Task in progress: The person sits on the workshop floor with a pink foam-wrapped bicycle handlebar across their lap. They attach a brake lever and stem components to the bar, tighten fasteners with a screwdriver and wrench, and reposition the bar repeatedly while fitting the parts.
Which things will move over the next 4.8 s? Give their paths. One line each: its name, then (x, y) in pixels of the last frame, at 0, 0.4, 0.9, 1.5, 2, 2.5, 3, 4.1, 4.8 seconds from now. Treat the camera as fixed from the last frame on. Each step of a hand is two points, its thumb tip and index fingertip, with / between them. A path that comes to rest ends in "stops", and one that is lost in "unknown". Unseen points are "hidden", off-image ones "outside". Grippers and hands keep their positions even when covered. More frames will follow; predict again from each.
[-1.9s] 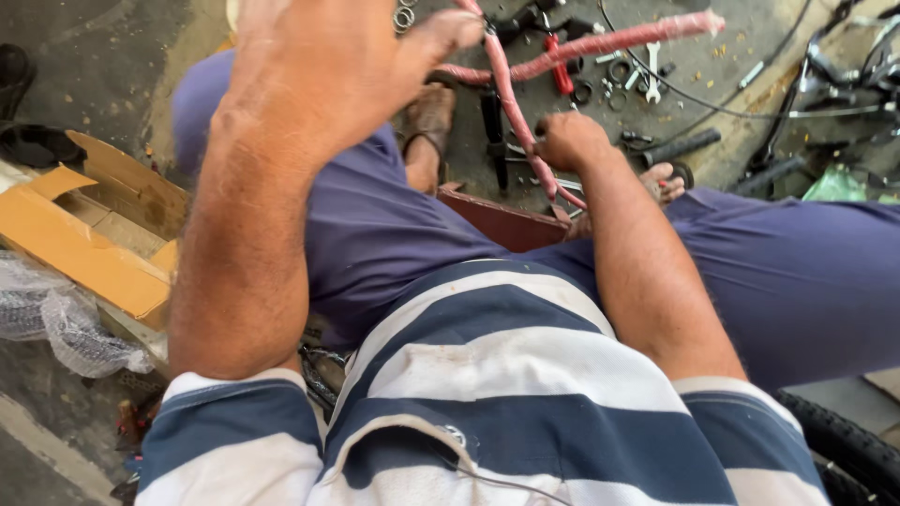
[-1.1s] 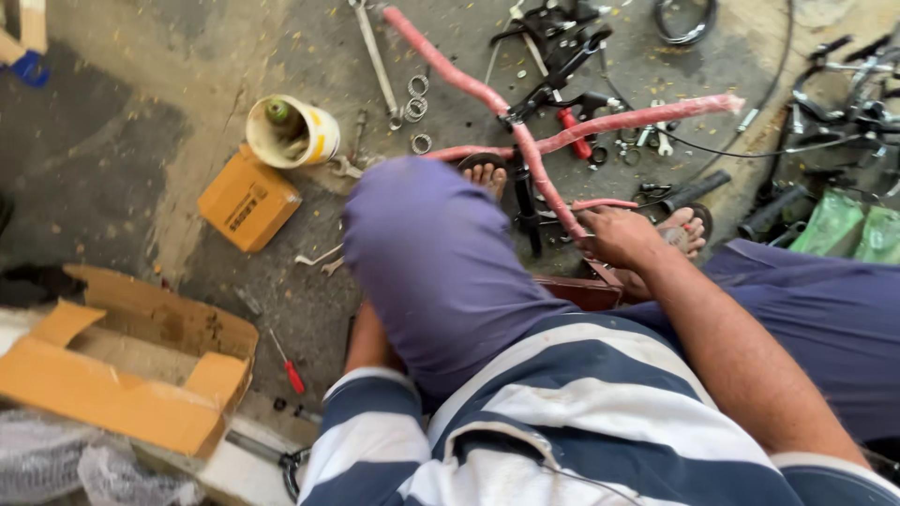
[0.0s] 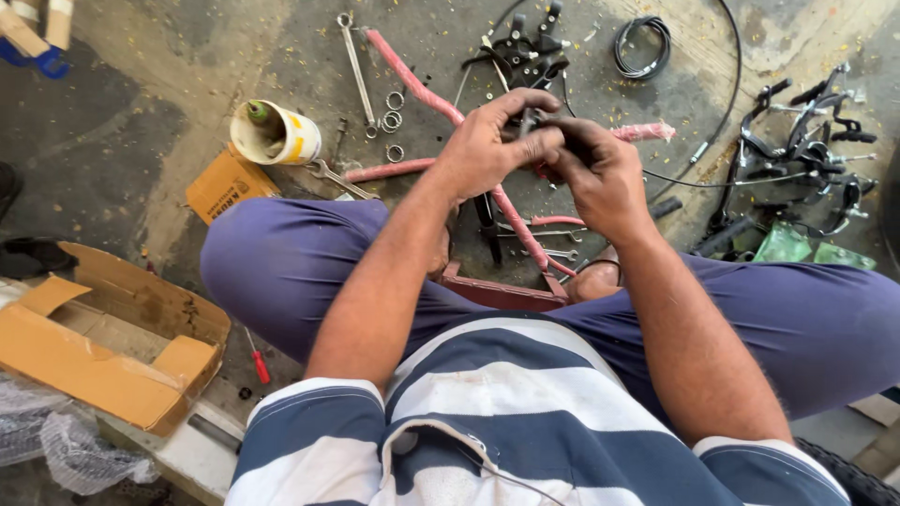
pink-wrapped handlebar with black stem: (461, 122) (461, 122) (498, 101) (555, 67) outside outside (522, 0) (527, 3) (507, 6)
white reflector with black clamp bracket: (532, 124) (484, 81) (481, 58) (541, 106) (548, 66) (557, 19) (551, 21) (546, 4) (527, 0)
left hand: (557, 137)/(556, 108) (503, 67)/(497, 71) (502, 80)/(488, 27) (541, 131)/(555, 83) (546, 40)/(561, 15) outside (528, 23)/outside (529, 30)/(532, 18) outside/(481, 4)
right hand: (550, 148)/(548, 130) (502, 234)/(522, 190) (529, 202)/(529, 170) outside/(593, 57) outside (539, 45)/outside (531, 55)/outside (537, 49)/outside (508, 15)/outside

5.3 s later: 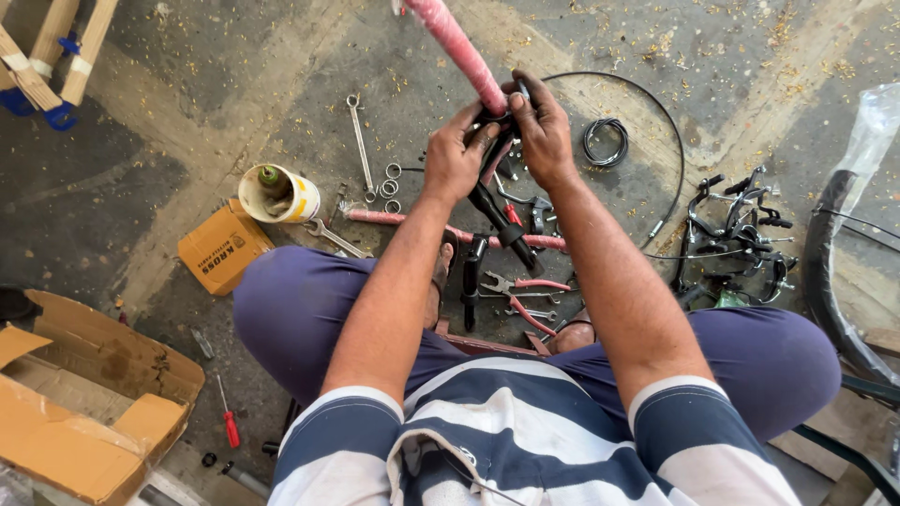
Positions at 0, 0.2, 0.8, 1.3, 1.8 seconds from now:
pink-wrapped handlebar with black stem: (499, 110) (500, 112) (491, 121) (506, 134) (492, 134)
white reflector with black clamp bracket: (520, 96) (518, 94) (499, 100) (525, 117) (514, 120)
left hand: (498, 127)/(492, 99) (500, 129)/(491, 110) (497, 129)/(487, 121) (511, 146)/(508, 130) (502, 146)/(498, 124)
right hand: (512, 90)/(513, 66) (519, 80)/(517, 71) (478, 214)/(521, 140) (466, 226)/(480, 209) (463, 228)/(474, 211)

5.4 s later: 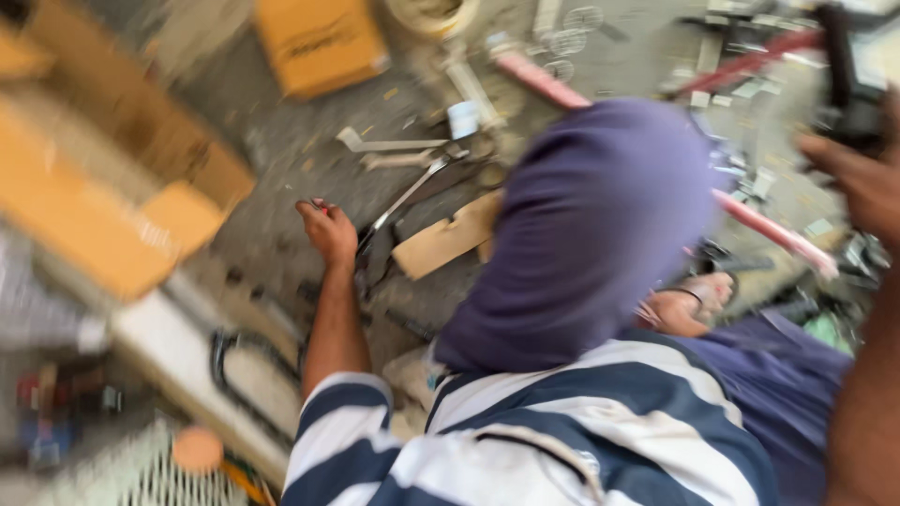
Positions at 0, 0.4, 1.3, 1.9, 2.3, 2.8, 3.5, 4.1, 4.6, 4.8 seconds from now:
pink-wrapped handlebar with black stem: (823, 39) outside outside (854, 9) (853, 57) (842, 40) (840, 67) (850, 73) (857, 77) (858, 78)
white reflector with black clamp bracket: hidden outside outside outside outside (885, 22) (892, 48) (899, 58) outside outside
red-handled screwdriver: (321, 205) (509, 80) (727, 131) outside outside outside outside outside outside outside
left hand: (330, 193)/(316, 188) (493, 85)/(495, 79) (633, 56)/(621, 43) (761, 90)/(752, 90) (856, 89)/(887, 28) (837, 69)/(824, 46) (834, 101)/(833, 65) (853, 109)/(848, 74) stops
right hand: (778, 160)/(848, 75) (792, 155)/(797, 132) (737, 149)/(758, 115) (777, 111)/(790, 83) (790, 97)/(795, 85) (835, 96)/(845, 81) (853, 94)/(868, 86) (854, 95)/(862, 91) (863, 101)/(874, 98) (862, 102)/(871, 97)

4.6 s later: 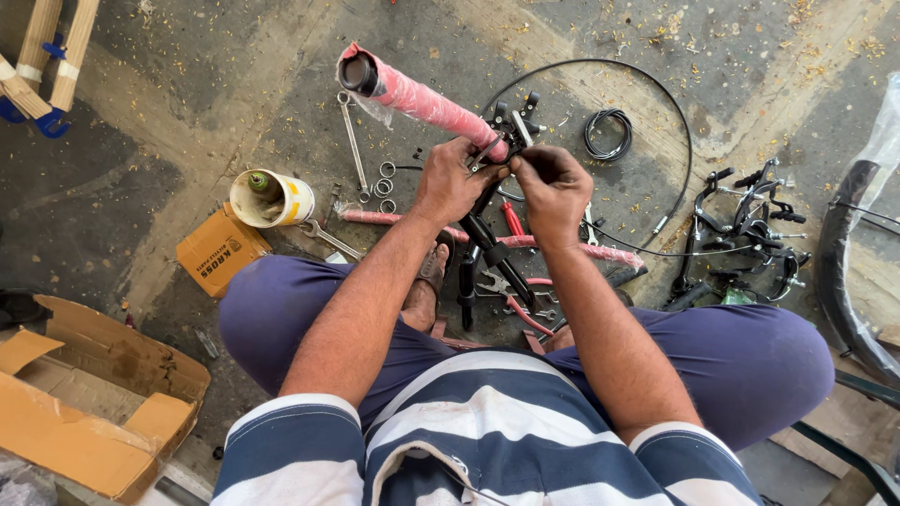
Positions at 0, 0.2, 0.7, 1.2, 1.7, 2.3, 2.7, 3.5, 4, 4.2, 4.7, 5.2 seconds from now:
pink-wrapped handlebar with black stem: (499, 150) (500, 151) (496, 151) (490, 144) (481, 128) (481, 132) (487, 141) (494, 151) stops
white reflector with black clamp bracket: (520, 131) (521, 131) (515, 131) (511, 123) (499, 118) (499, 108) (506, 120) (516, 131) stops
red-handled screwdriver: (478, 159) (478, 159) (475, 159) (463, 172) (448, 187) (620, 212) (547, 208) (548, 204) (546, 202) (544, 208) (553, 215) (552, 216)
left hand: (510, 170)/(495, 153) (510, 171)/(495, 153) (506, 173)/(493, 153) (509, 163)/(491, 149) (491, 144)/(497, 99) (503, 140)/(481, 129) (509, 147)/(490, 139) (515, 158)/(500, 146) (514, 157)/(497, 144) (514, 158)/(499, 143) (513, 161)/(503, 139) (510, 161)/(496, 146)
right hand: (518, 159)/(525, 154) (517, 160)/(522, 155) (517, 157)/(525, 155) (504, 145)/(514, 139) (499, 112)/(496, 111) (619, 226)/(610, 199) (551, 231)/(554, 201) (559, 230)/(557, 205) (548, 231)/(552, 206) (543, 232)/(549, 207) (558, 229)/(565, 206) (553, 229)/(559, 209)

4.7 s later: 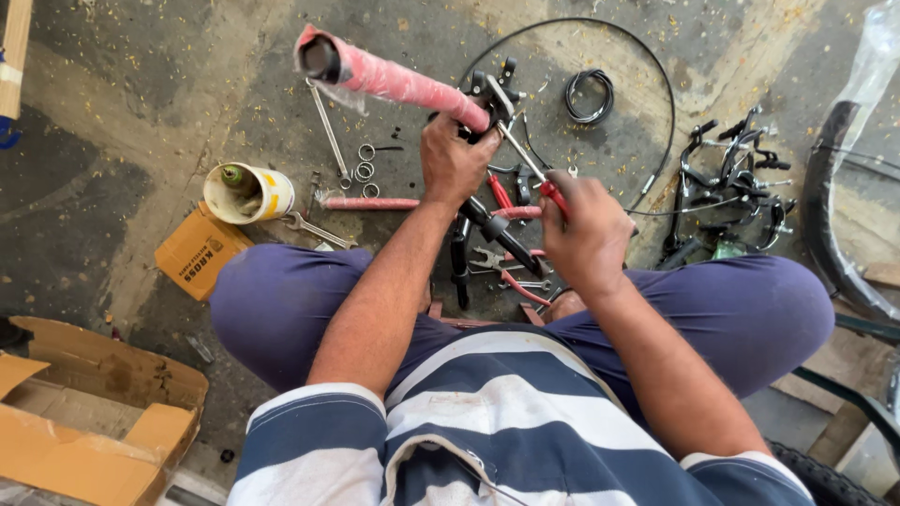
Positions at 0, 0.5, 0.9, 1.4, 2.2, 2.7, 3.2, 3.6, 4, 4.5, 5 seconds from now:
right hand: (551, 197)/(556, 173) (546, 197)/(550, 178) (546, 195)/(551, 180) (544, 198)/(548, 181) (545, 200)/(550, 180) (548, 195)/(552, 174) (543, 199)/(545, 179) (542, 200)/(539, 187) (541, 199)/(542, 180) (546, 194)/(551, 173) (534, 194)/(538, 176)

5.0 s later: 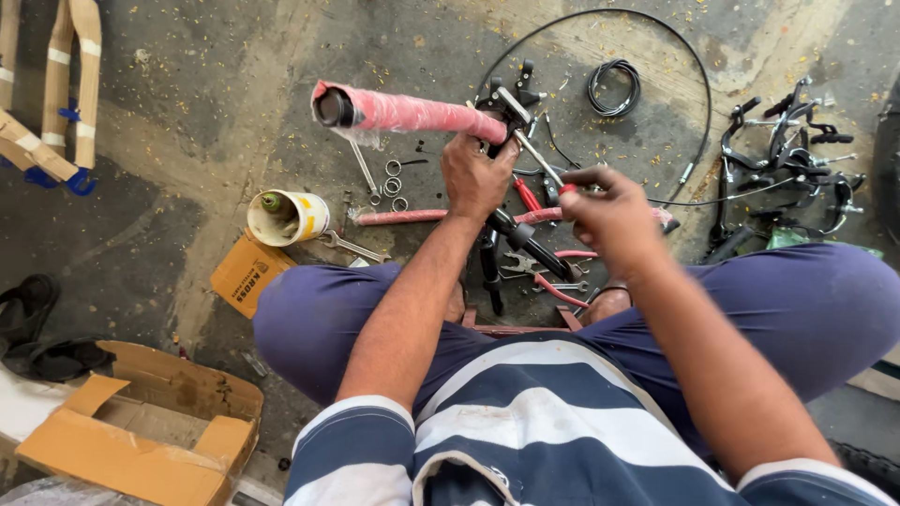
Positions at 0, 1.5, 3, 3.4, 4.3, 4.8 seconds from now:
pink-wrapped handlebar with black stem: (499, 132) (644, 90) (607, 107) stops
white reflector with black clamp bracket: (513, 105) hidden (652, 90) (652, 90) hidden hidden
red-handled screwdriver: (561, 186) (654, 150) (525, 236) (517, 253) (460, 249) (506, 243)
left hand: (517, 136)/(500, 125) (541, 132)/(511, 100) (404, 199)/(406, 207) (402, 200)/(401, 204) (447, 260)/(451, 261) (407, 234)/(404, 238)
right hand: (563, 197)/(565, 177) (620, 171)/(643, 161) (528, 249)/(529, 235) (520, 264)/(522, 252) (455, 255)/(448, 236) (489, 253)/(498, 248)

